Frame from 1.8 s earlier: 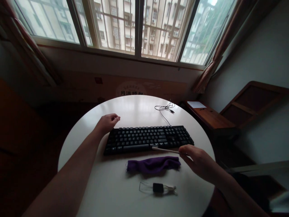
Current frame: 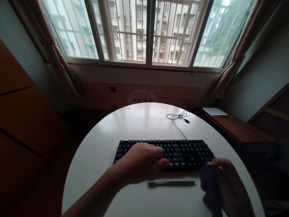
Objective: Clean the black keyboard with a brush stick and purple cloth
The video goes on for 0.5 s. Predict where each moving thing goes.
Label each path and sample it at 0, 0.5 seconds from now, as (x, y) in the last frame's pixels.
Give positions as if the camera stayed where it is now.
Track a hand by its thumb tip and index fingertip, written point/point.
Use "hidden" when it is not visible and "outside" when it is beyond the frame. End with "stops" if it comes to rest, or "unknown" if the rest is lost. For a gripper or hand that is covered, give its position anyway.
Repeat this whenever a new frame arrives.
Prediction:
purple cloth: (211, 187) (193, 186)
left hand: (168, 163)/(157, 167) (179, 186)/(186, 160)
right hand: (215, 169)/(210, 167) (212, 177)/(209, 182)

